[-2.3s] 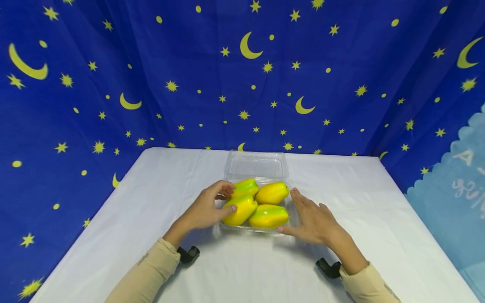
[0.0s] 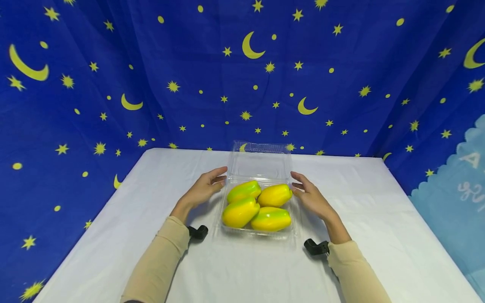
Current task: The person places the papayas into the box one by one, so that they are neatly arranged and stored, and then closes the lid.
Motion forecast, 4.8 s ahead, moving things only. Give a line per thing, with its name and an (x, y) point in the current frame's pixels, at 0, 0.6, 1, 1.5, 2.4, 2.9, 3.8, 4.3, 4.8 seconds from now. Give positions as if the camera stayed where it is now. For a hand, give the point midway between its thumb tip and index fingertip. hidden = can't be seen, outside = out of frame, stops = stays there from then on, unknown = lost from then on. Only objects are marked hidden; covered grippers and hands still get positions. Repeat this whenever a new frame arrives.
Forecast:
clear plastic clamshell box lid: (260, 162) (260, 154) (259, 153) (258, 155) (258, 159) (257, 168) (256, 194) (256, 204) (257, 205)
left hand: (224, 175) (223, 169) (220, 163) (216, 156) (213, 159) (213, 171) (210, 198) (216, 211) (217, 216)
right hand: (290, 180) (291, 175) (292, 172) (293, 165) (297, 163) (304, 173) (302, 203) (296, 216) (295, 222)

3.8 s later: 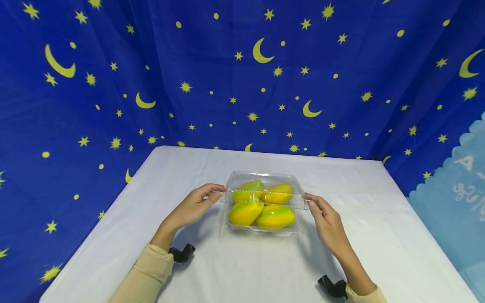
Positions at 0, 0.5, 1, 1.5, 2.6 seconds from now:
clear plastic clamshell box lid: (264, 189) (264, 198) stops
left hand: (221, 192) (225, 205) (226, 209) (226, 212) (227, 214)
right hand: (307, 198) (301, 211) (299, 217) (299, 219) (299, 221)

